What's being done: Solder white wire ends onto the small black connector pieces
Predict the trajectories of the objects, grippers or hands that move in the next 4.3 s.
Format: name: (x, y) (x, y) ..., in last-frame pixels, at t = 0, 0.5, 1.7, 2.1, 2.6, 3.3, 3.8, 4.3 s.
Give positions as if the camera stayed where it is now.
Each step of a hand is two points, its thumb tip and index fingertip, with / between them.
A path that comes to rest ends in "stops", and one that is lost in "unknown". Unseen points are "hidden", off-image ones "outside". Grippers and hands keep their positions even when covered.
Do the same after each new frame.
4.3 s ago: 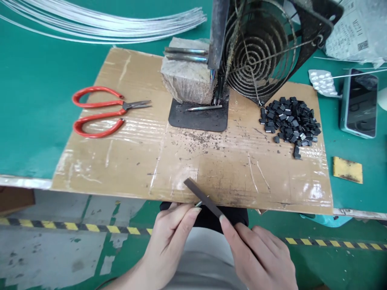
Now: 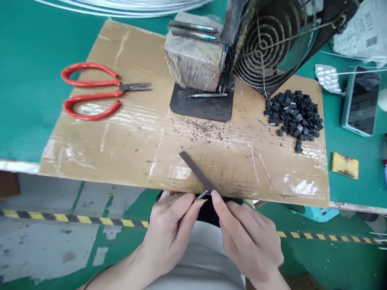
flat metal file: (200, 175) (208, 189) (212, 196) (211, 193) (202, 176) (201, 174) (199, 173) (212, 195)
right hand: (230, 218)/(216, 204) (233, 220)/(221, 208) (234, 223)/(220, 211) (233, 220)/(220, 208) (232, 220)/(219, 206) (228, 212)/(215, 196) (228, 216)/(216, 202) (234, 220)/(221, 208)

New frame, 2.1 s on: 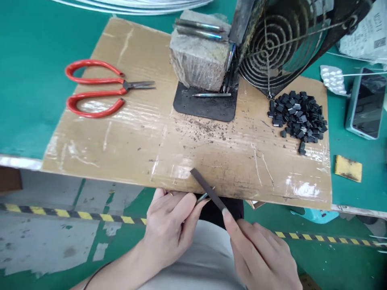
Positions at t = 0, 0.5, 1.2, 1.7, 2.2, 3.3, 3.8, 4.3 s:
flat metal file: (211, 193) (202, 176) (202, 174) (199, 173) (212, 195) (210, 196) (209, 187) (204, 180)
right hand: (233, 220)/(220, 207) (232, 220)/(219, 205) (228, 212)/(215, 196) (228, 216)/(216, 202) (234, 220)/(221, 208) (233, 221)/(219, 209) (235, 220)/(222, 209) (235, 220)/(220, 207)

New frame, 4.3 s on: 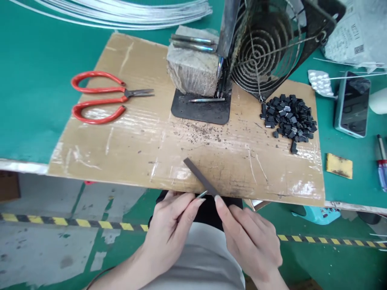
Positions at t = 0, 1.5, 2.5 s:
flat metal file: (203, 180) (218, 184) (199, 202)
right hand: (233, 218)/(219, 205) (236, 213)/(231, 200) (231, 220)/(215, 214)

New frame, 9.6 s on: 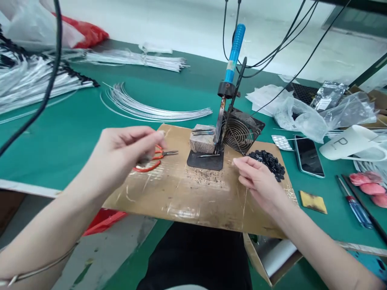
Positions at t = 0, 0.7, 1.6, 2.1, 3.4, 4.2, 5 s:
metal soldering iron tip: hidden (157, 140) (165, 142) (165, 143) (164, 146) (166, 146) (167, 147)
thin solder wire: (200, 158) (200, 142) stops
left hand: (165, 138)/(166, 148) (167, 125)/(168, 131) (180, 130)/(174, 138) (180, 131)/(164, 140) (178, 135)/(163, 143) (179, 136)/(174, 142) (181, 137)/(175, 142)
right hand: (231, 159)/(237, 168) (225, 146)/(226, 156) (215, 142)/(218, 150) (216, 139)/(217, 150) (210, 143)/(217, 148) stops

